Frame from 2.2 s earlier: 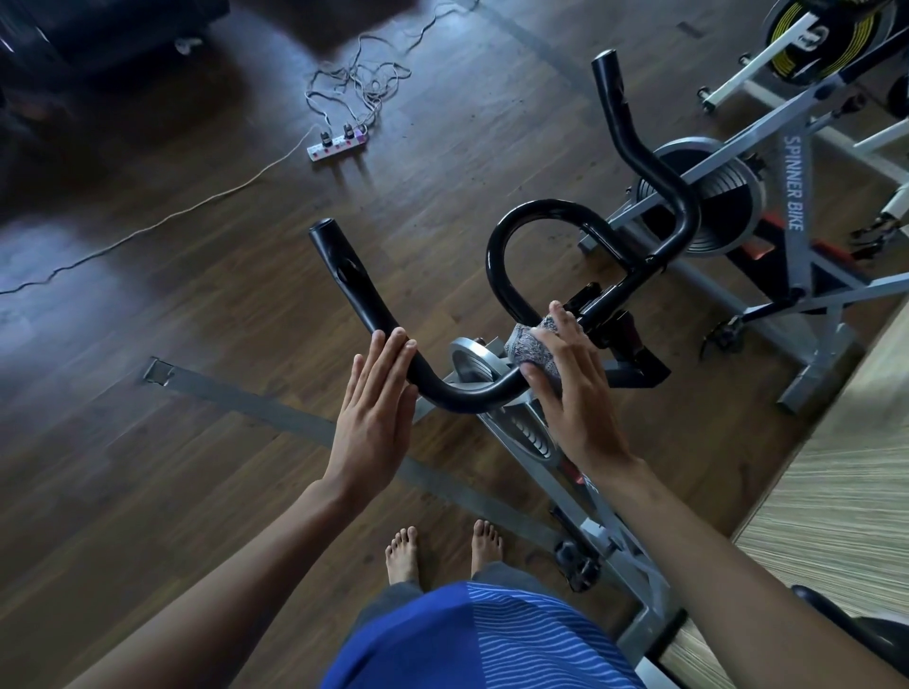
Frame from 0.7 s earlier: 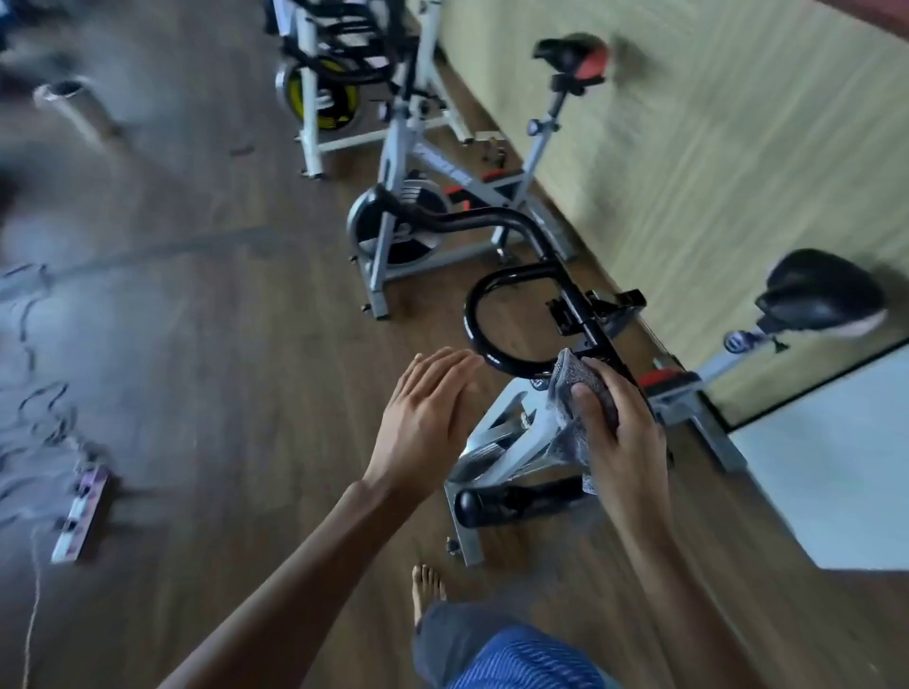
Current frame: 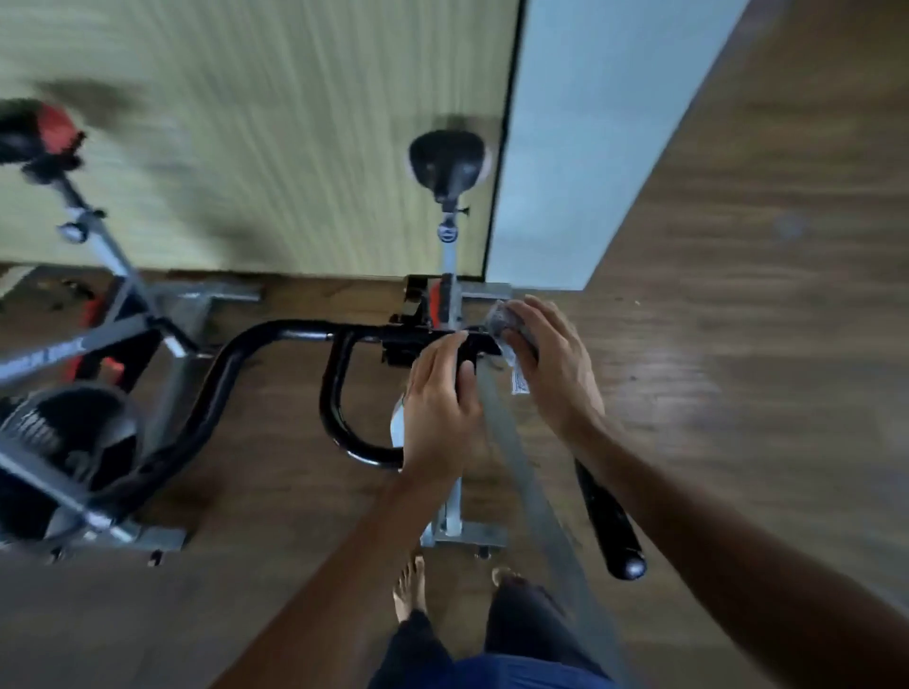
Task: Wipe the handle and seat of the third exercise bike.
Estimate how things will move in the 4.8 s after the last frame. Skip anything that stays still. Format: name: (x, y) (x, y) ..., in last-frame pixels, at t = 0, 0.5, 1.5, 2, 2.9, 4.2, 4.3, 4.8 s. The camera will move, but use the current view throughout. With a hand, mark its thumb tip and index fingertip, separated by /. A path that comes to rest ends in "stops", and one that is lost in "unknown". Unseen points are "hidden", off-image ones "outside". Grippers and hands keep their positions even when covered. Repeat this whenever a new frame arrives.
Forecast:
grey cleaning cloth: (511, 341) (520, 344) (548, 351) (578, 377) (594, 480) (582, 473) (583, 448) (593, 422)
left hand: (463, 359)/(460, 336) (521, 331)/(516, 308) (575, 349)/(571, 336) (578, 399)/(605, 383) (580, 490)/(615, 473) (599, 482)/(626, 478) (596, 476)/(617, 458) (534, 366)/(547, 330)
right hand: (508, 331)/(509, 308) (514, 374)/(553, 300) (624, 473)/(604, 458) (657, 498)/(630, 485) (627, 581)/(647, 545) (588, 496)/(591, 467) (597, 467)/(606, 439) (564, 430)/(621, 411)

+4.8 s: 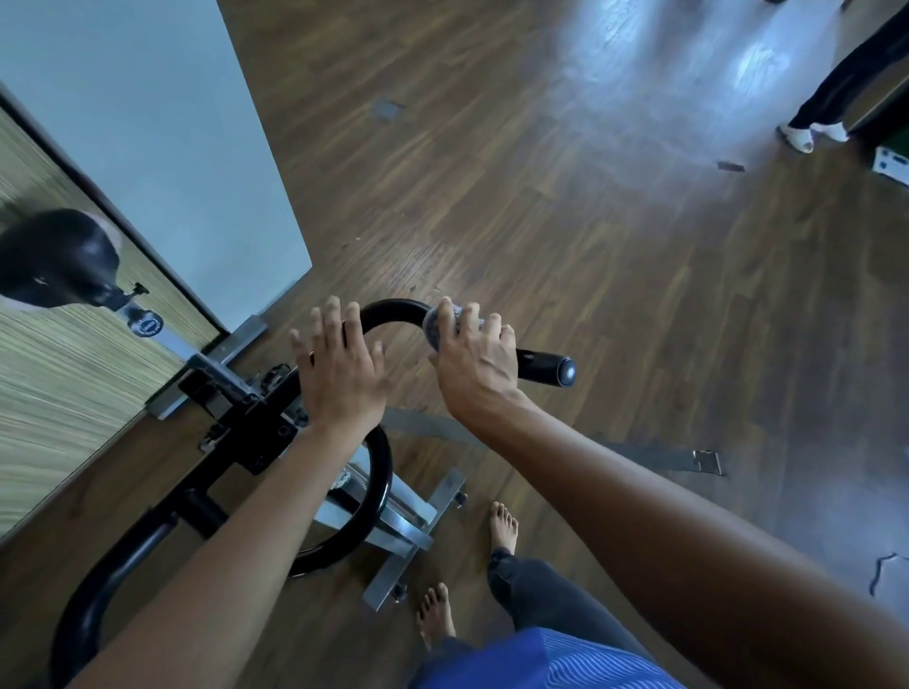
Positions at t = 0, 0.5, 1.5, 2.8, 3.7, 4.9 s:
grey cleaning cloth: (449, 327) (445, 330) (586, 413) (502, 380) (422, 346) (354, 406)
left hand: (373, 335)/(350, 302) (370, 336)/(344, 301) (519, 361)/(525, 344) (514, 375)/(525, 356) (311, 401)/(306, 407) (261, 419)/(275, 439)
right hand: (439, 352)/(454, 302) (461, 352)/(452, 300) (578, 409)/(593, 353) (477, 374)/(530, 387) (409, 330)/(474, 336) (355, 403)/(389, 363)

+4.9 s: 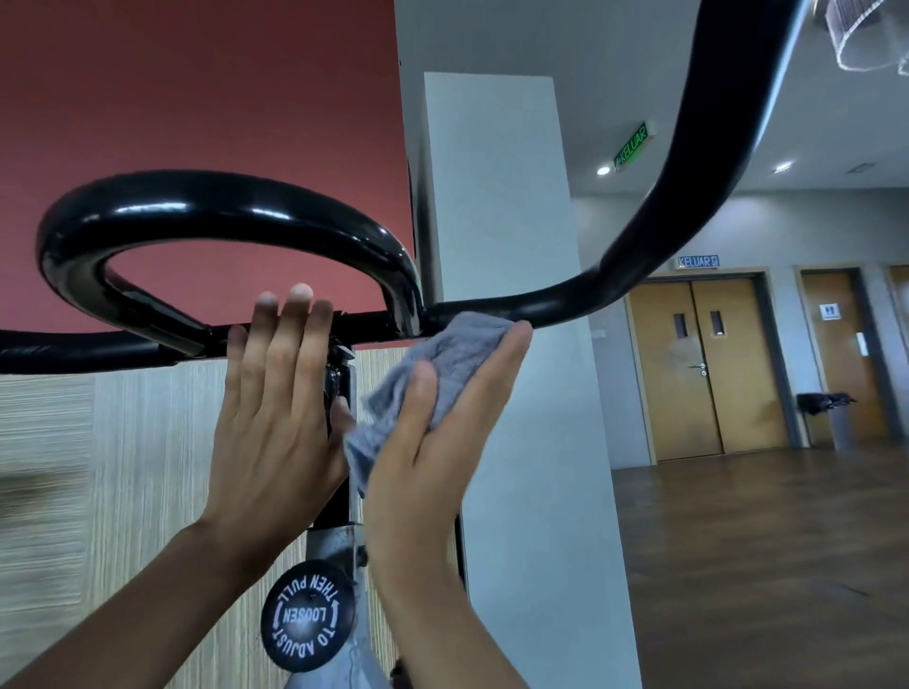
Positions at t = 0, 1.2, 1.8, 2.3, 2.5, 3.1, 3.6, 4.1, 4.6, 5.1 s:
grey cleaning cloth: (426, 381) (510, 328) (491, 508) hidden hidden hidden outside (703, 331) (517, 432) (412, 459)
left hand: (334, 393)/(304, 299) (328, 411)/(314, 311) (265, 439)/(306, 440) unknown
right hand: (428, 363)/(515, 319) (527, 385)/(486, 286) (497, 469)/(513, 377) unknown

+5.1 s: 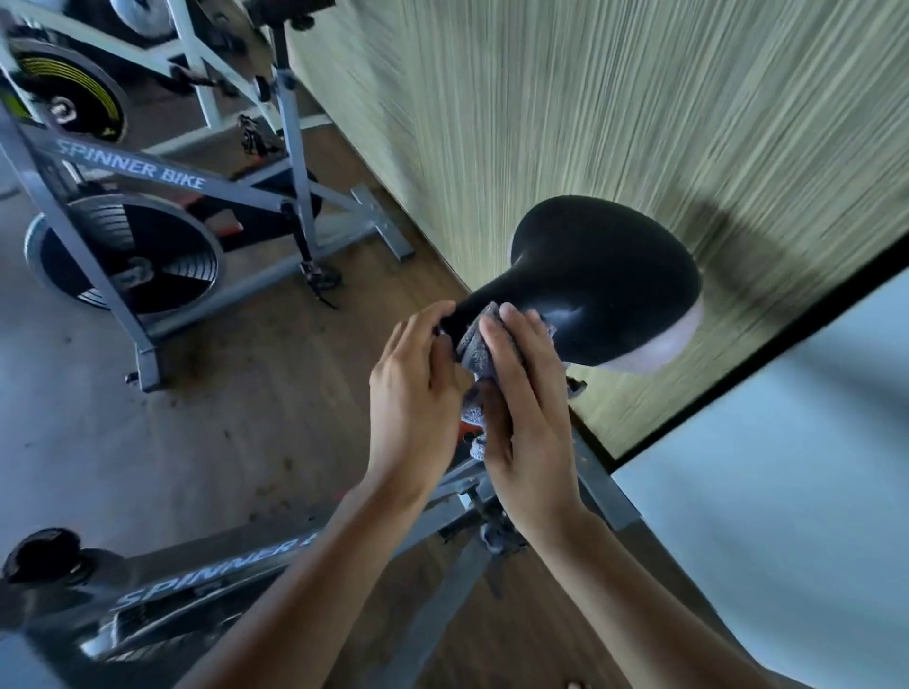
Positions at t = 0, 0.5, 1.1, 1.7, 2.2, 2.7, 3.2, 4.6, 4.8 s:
grey cleaning cloth: (486, 362) (509, 329) (533, 326) (616, 326) (684, 343) (681, 301) (681, 312) (645, 274) (644, 268)
left hand: (429, 335)/(448, 302) (424, 354)/(439, 311) (452, 378)/(443, 312) (508, 377)/(485, 303) (518, 366)/(494, 292) (516, 342)/(496, 281) (521, 351)/(496, 284) (540, 346)/(515, 276) (585, 337)/(568, 267)
right hand: (491, 374)/(491, 317) (492, 349)/(499, 302) (524, 358)/(527, 298) (616, 380)/(610, 301) (695, 328)/(717, 285) (693, 270)/(684, 255) (689, 280)/(684, 254) (642, 288)/(629, 250) (645, 222)/(635, 209)

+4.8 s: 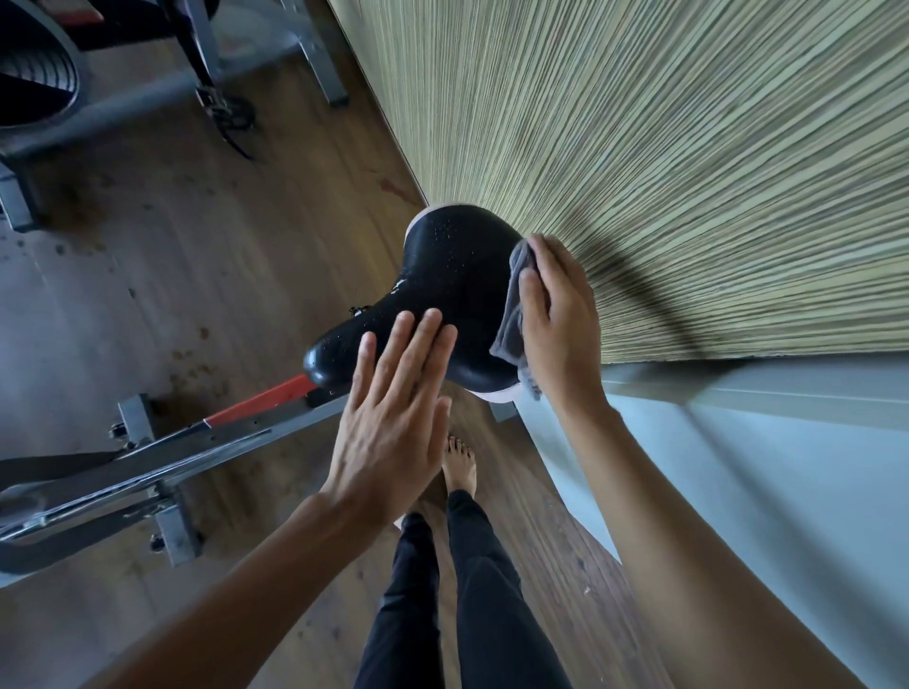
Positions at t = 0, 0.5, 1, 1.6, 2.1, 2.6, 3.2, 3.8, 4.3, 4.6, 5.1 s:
grey cleaning cloth: (518, 313) (526, 290) (532, 280) (484, 228) (486, 252) (463, 240) (480, 260) (455, 238) (424, 287) (345, 318) (318, 337)
left hand: (436, 393)/(436, 324) (498, 324)/(481, 266) (489, 320)/(465, 259) (486, 320)/(460, 259) (425, 336)/(395, 282) (422, 337)/(394, 285) (506, 287)/(485, 236) (497, 253)/(481, 211) (465, 312)/(448, 265) (390, 338)/(362, 294) (366, 357)/(337, 310)
right hand: (529, 271)/(532, 239) (528, 257)/(517, 229) (512, 238)/(493, 216) (444, 203)/(419, 205) (470, 217)/(468, 197) (442, 254)/(428, 229) (551, 246)/(546, 209) (534, 297)/(533, 260) (501, 316)/(493, 279) (461, 320)/(460, 280) (463, 320)/(459, 278)

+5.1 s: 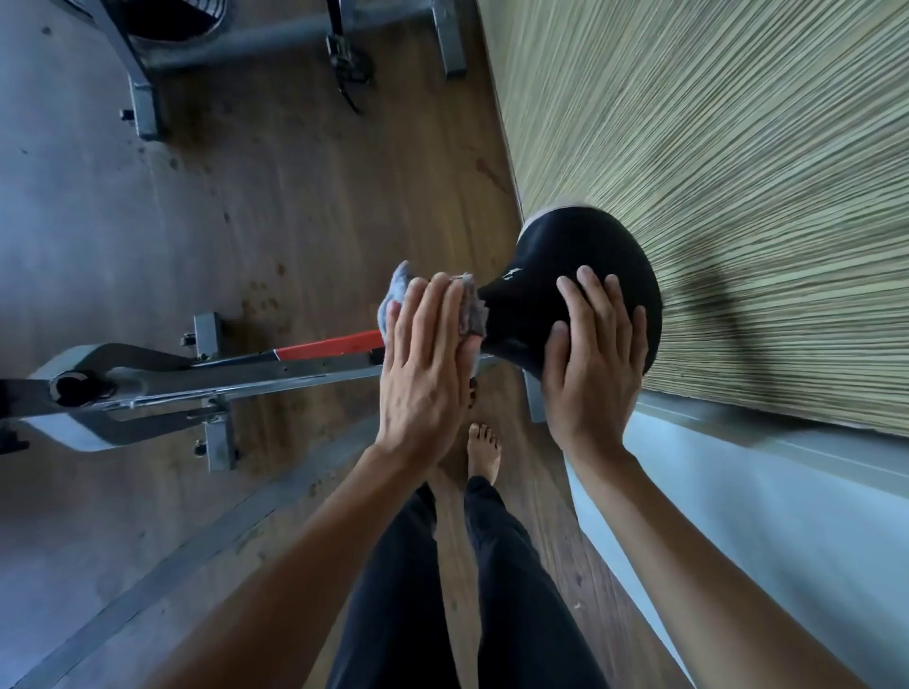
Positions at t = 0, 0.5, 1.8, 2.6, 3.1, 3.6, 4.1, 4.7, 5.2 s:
grey cleaning cloth: (432, 304) (443, 315) (529, 259) (483, 297) (574, 188) (625, 271) (615, 294) (594, 287) (597, 283)
left hand: (471, 334)/(455, 283) (447, 313)/(452, 274) (539, 248)/(541, 200) (518, 269)/(522, 247) (627, 191)/(617, 208) (684, 269)/(701, 240) (475, 330)/(487, 276) (477, 330)/(490, 275) (476, 330)/(493, 272)
right hand: (570, 320)/(575, 279) (514, 322)/(553, 291) (578, 272)/(622, 244) (579, 275)/(624, 250) (628, 291)/(637, 262) (735, 297)/(742, 276) (569, 307)/(592, 273) (553, 290)/(598, 264) (580, 290)/(602, 263)

